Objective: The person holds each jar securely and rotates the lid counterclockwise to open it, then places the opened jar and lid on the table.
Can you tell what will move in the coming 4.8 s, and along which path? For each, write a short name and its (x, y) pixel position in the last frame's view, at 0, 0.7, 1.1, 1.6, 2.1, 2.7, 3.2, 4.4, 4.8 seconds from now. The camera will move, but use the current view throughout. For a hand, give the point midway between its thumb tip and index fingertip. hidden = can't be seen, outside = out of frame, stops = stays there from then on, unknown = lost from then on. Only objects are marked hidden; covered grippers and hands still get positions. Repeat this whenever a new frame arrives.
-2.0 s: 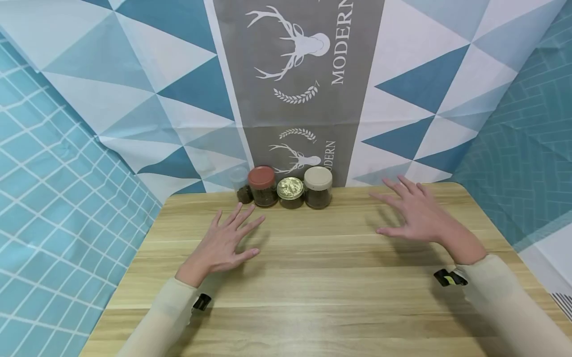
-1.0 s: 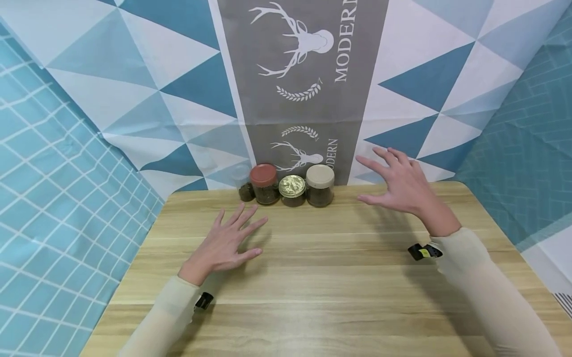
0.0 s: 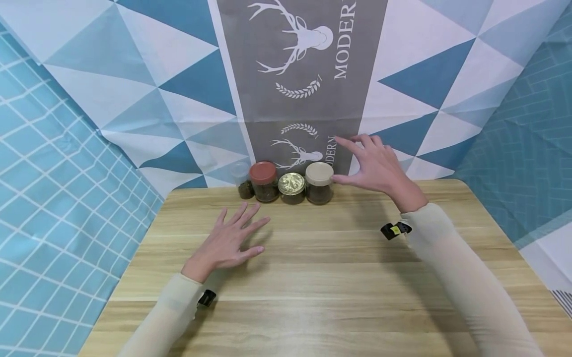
clear jar with dark contents: (319, 192) (319, 192) (319, 192) (319, 192) (319, 192) (320, 197) (322, 201) (324, 205) (326, 205)
beige jar lid: (319, 173) (319, 173) (319, 173) (319, 173) (319, 173) (318, 177) (320, 182) (323, 186) (324, 185)
right hand: (330, 158) (314, 162) (308, 167) (303, 175) (302, 182) (303, 183) (304, 187) stops

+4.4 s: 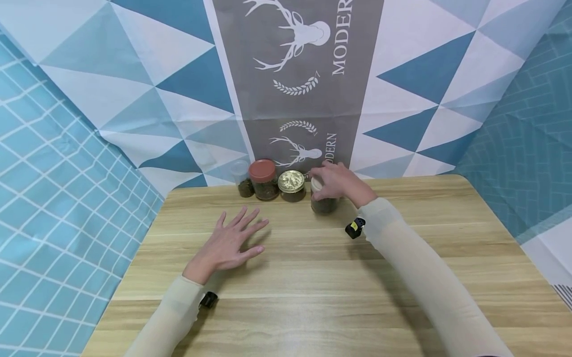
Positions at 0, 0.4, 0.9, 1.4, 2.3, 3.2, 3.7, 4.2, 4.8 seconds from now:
clear jar with dark contents: (324, 202) (325, 203) (328, 200) (331, 188) (327, 183) (324, 183) (323, 186) (321, 189) (319, 191)
beige jar lid: (322, 183) (323, 183) (326, 179) (329, 168) (331, 163) (334, 167) (335, 173) (334, 176) (333, 179)
right hand: (305, 187) (308, 186) (311, 184) (314, 172) (316, 166) (318, 169) (319, 174) (318, 177) (317, 180)

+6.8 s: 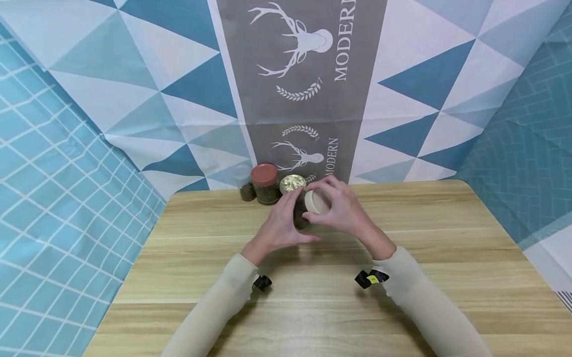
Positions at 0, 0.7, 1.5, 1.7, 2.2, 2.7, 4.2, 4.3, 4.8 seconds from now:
clear jar with dark contents: (304, 212) (302, 214) (304, 215) (304, 216) (304, 215) (303, 218) (304, 232) stops
beige jar lid: (316, 202) (312, 205) (314, 205) (315, 206) (315, 205) (316, 207) (317, 223) (318, 226) (319, 228)
left hand: (307, 214) (306, 211) (307, 213) (305, 213) (301, 211) (302, 213) (308, 232) (310, 235) (311, 236)
right hand: (300, 203) (294, 207) (297, 205) (302, 198) (303, 200) (300, 207) (303, 230) (304, 234) (304, 238)

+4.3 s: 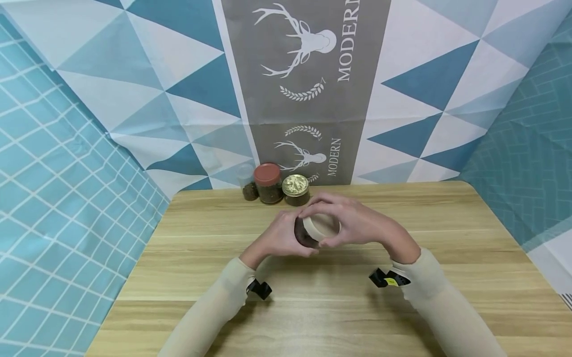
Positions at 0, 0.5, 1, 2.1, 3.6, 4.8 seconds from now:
clear jar with dark contents: (307, 232) (307, 235) (305, 227) (307, 221) (306, 242) (299, 220)
beige jar lid: (320, 225) (321, 228) (316, 215) (319, 209) (318, 233) (303, 205)
left hand: (313, 234) (314, 236) (306, 225) (308, 219) (314, 242) (304, 218)
right hand: (306, 233) (307, 237) (308, 199) (302, 208) (304, 240) (311, 198)

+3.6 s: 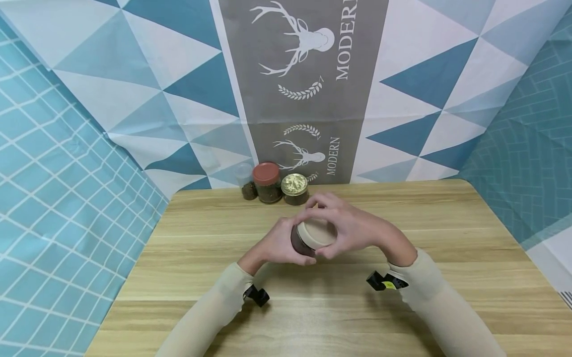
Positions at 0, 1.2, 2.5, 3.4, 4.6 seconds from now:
clear jar with dark contents: (305, 241) (298, 219) (302, 221) (304, 227) (303, 231)
beige jar lid: (316, 232) (302, 204) (314, 209) (316, 218) (314, 218)
left hand: (313, 241) (303, 217) (304, 218) (306, 227) (309, 233)
right hand: (302, 239) (309, 197) (301, 211) (304, 222) (303, 228)

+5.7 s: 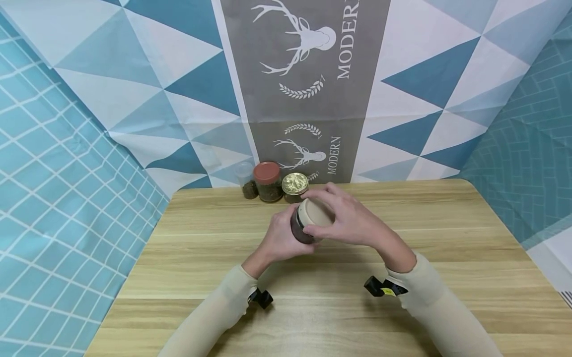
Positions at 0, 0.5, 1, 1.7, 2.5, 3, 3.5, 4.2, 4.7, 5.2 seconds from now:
clear jar with dark contents: (305, 227) (305, 227) (305, 226) (299, 220) (287, 216) (280, 215) stops
beige jar lid: (316, 213) (320, 211) (323, 208) (333, 206) (358, 202) (378, 198) (390, 193) (390, 197) (389, 203) (385, 212)
left hand: (308, 227) (308, 227) (308, 226) (302, 224) (290, 220) (282, 218) stops
right hand: (300, 214) (301, 210) (304, 207) (314, 206) (342, 201) (363, 195) (375, 190) (375, 198) (375, 204) (373, 214)

